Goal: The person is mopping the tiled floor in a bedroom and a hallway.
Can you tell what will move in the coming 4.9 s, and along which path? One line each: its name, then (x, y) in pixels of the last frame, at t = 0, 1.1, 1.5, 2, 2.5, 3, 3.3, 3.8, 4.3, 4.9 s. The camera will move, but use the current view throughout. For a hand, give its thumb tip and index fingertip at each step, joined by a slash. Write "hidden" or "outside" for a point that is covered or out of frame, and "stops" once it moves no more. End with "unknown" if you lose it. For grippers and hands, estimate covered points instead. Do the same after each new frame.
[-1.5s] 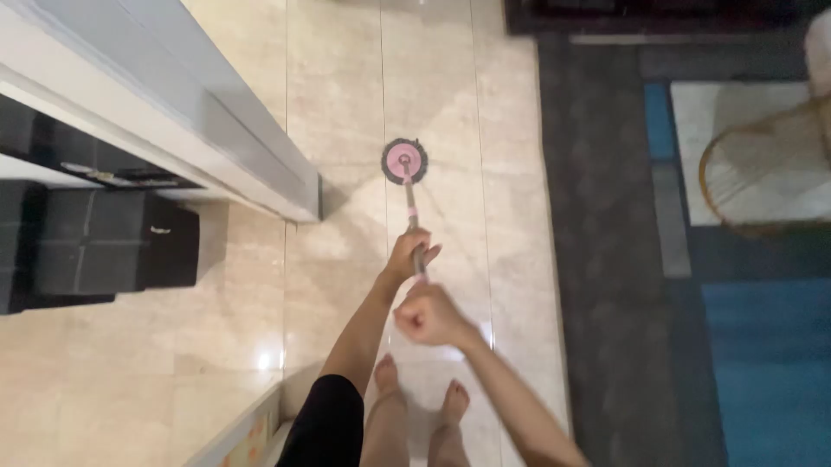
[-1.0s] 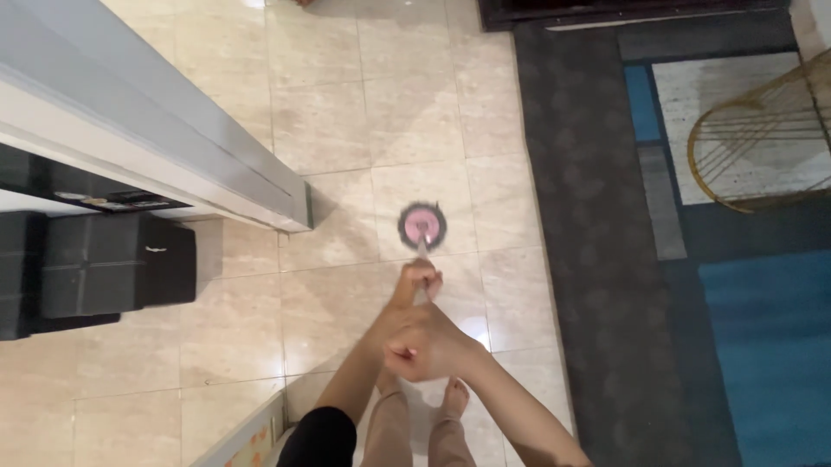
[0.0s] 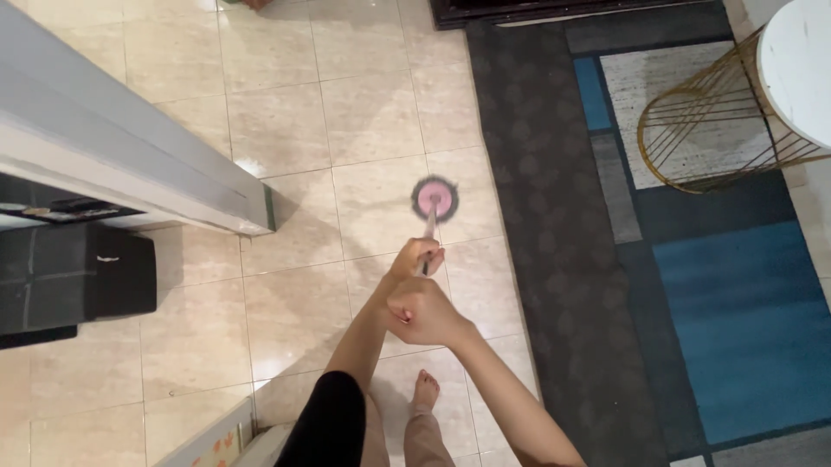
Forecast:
pink spin mop with metal handle: (431, 230) (232, 288) (152, 304) (227, 252) (228, 220) (137, 289) (106, 282) (49, 307) (42, 292) (88, 273)
left hand: (443, 253)/(430, 262) (310, 280)/(301, 287) (230, 306)/(217, 310) (297, 265)/(288, 268) (290, 230)/(283, 238) (212, 282)/(207, 289) (190, 267)/(182, 279) (134, 296)/(131, 306) (135, 287)/(127, 294) (181, 274)/(172, 281)
right hand: (389, 314)/(413, 316) (243, 353)/(268, 337) (161, 380)/(179, 367) (216, 335)/(234, 319) (237, 290)/(249, 273) (180, 348)/(183, 331) (140, 335)/(151, 315) (60, 379)/(71, 359) (33, 366)/(42, 348) (82, 347)/(92, 337)

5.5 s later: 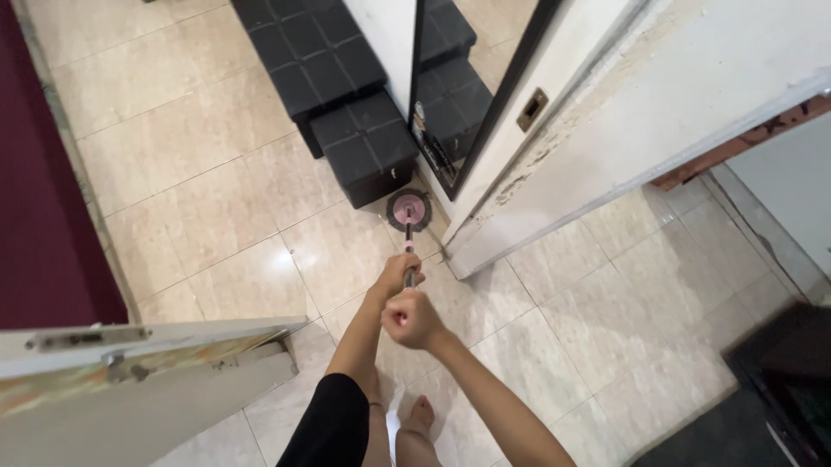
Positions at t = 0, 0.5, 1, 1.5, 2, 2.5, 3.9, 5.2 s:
pink spin mop with metal handle: (409, 246) (344, 266) (171, 84) outside outside outside outside outside
left hand: (423, 274)/(414, 272) (384, 217)/(371, 231) (226, 85)/(222, 113) outside/(109, 16) outside outside outside outside
right hand: (385, 312)/(401, 320) (314, 185)/(341, 213) outside outside outside outside outside outside

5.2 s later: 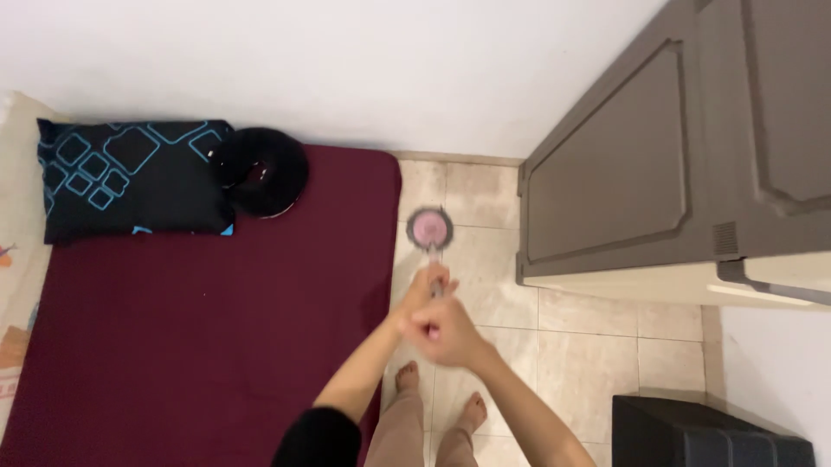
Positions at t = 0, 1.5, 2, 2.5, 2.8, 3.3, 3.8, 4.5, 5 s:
pink spin mop with metal handle: (434, 259) (508, 283) (521, 239) (551, 260) (549, 244) (554, 259) (464, 235) (524, 270) (455, 334)
left hand: (451, 282)/(443, 286) (512, 321)/(501, 308) (520, 273)/(514, 268) (548, 283)/(539, 286) (543, 274)/(532, 274) (545, 287)/(534, 290) (468, 263)/(462, 266) (531, 302)/(523, 295) (468, 346)/(459, 352)
right hand: (406, 319)/(434, 335) (483, 372)/(519, 382) (502, 318)/(522, 329) (531, 340)/(557, 351) (530, 331)/(551, 340) (531, 341)/(557, 352) (459, 322)/(480, 327) (505, 356)/(532, 365) (459, 457)/(488, 461)

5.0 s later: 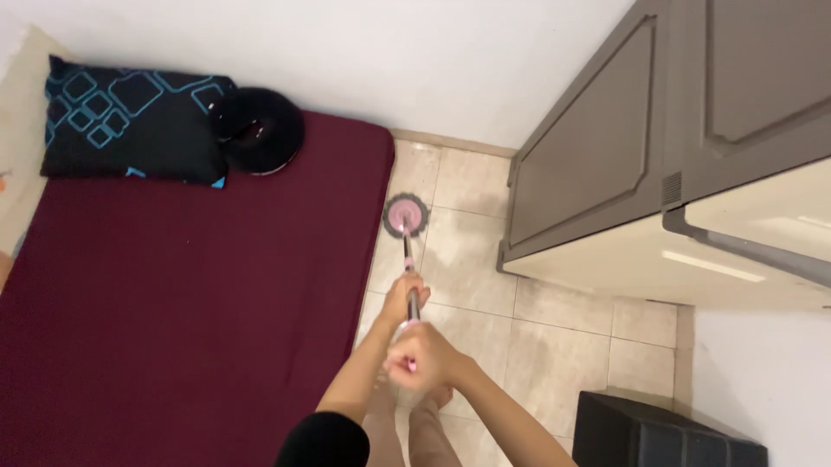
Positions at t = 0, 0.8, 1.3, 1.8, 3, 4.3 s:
pink spin mop with metal handle: (409, 265) (376, 312) (369, 290) (370, 349) (448, 313) (462, 349)
left hand: (426, 291)/(416, 295) (409, 320)/(406, 322) (402, 314)/(393, 309) (397, 359)/(380, 367) (459, 351)/(456, 340) (481, 340)/(441, 357)
right hand: (390, 360)/(416, 365) (376, 378)/(410, 384) (343, 379)/(366, 394) outside (428, 372)/(441, 391) (479, 423)/(508, 390)

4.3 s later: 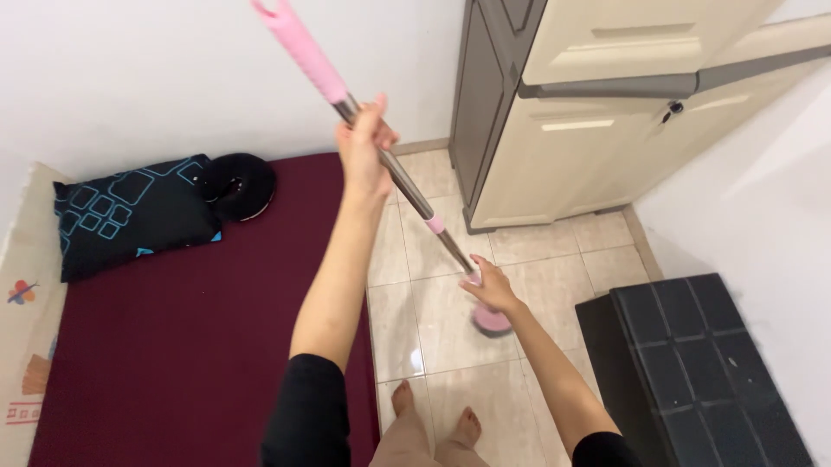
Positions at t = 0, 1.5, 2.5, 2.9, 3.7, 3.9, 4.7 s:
pink spin mop with metal handle: (408, 188) (444, 148) (433, 140) (439, 138) (473, 174) (518, 205) (421, 252)
left hand: (378, 99)/(368, 126) (494, 228)/(496, 200) (498, 220)/(478, 174) (489, 194)/(483, 183) (494, 189)/(494, 192) (517, 233)/(511, 233) (461, 265)/(455, 259)
right hand: (461, 284)/(473, 254) (501, 240)/(504, 246) (503, 239)/(510, 249) (498, 242)/(510, 256) (493, 216)/(511, 180) (523, 143)/(550, 108) (434, 255)/(446, 271)

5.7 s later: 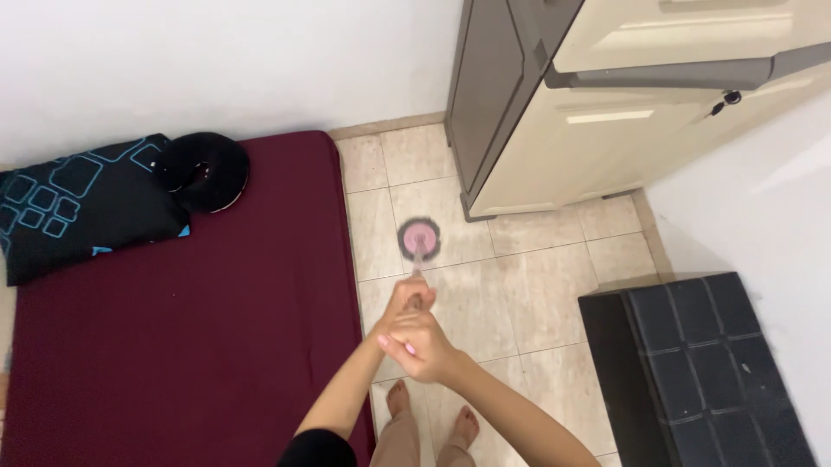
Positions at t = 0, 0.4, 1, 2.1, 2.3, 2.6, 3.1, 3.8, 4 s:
pink spin mop with metal handle: (417, 272) (426, 237) (446, 235) (441, 241) (440, 289) (448, 285) (488, 357) (551, 265) (576, 251)
left hand: (433, 293)/(416, 300) (450, 262)/(429, 265) (455, 256)/(443, 256) (457, 270)/(442, 268) (453, 304)/(433, 310) (465, 297)/(451, 307) (510, 365)/(485, 371) (552, 291)/(542, 290) (563, 278)/(567, 276)
right hand: (382, 337)/(406, 349) (404, 281)/(422, 300) (410, 286)/(426, 300) (403, 305)/(422, 318) (391, 349)/(428, 359) (423, 353)/(446, 355) (483, 443)/(506, 448) (525, 287)/(540, 306) (552, 265)/(567, 286)

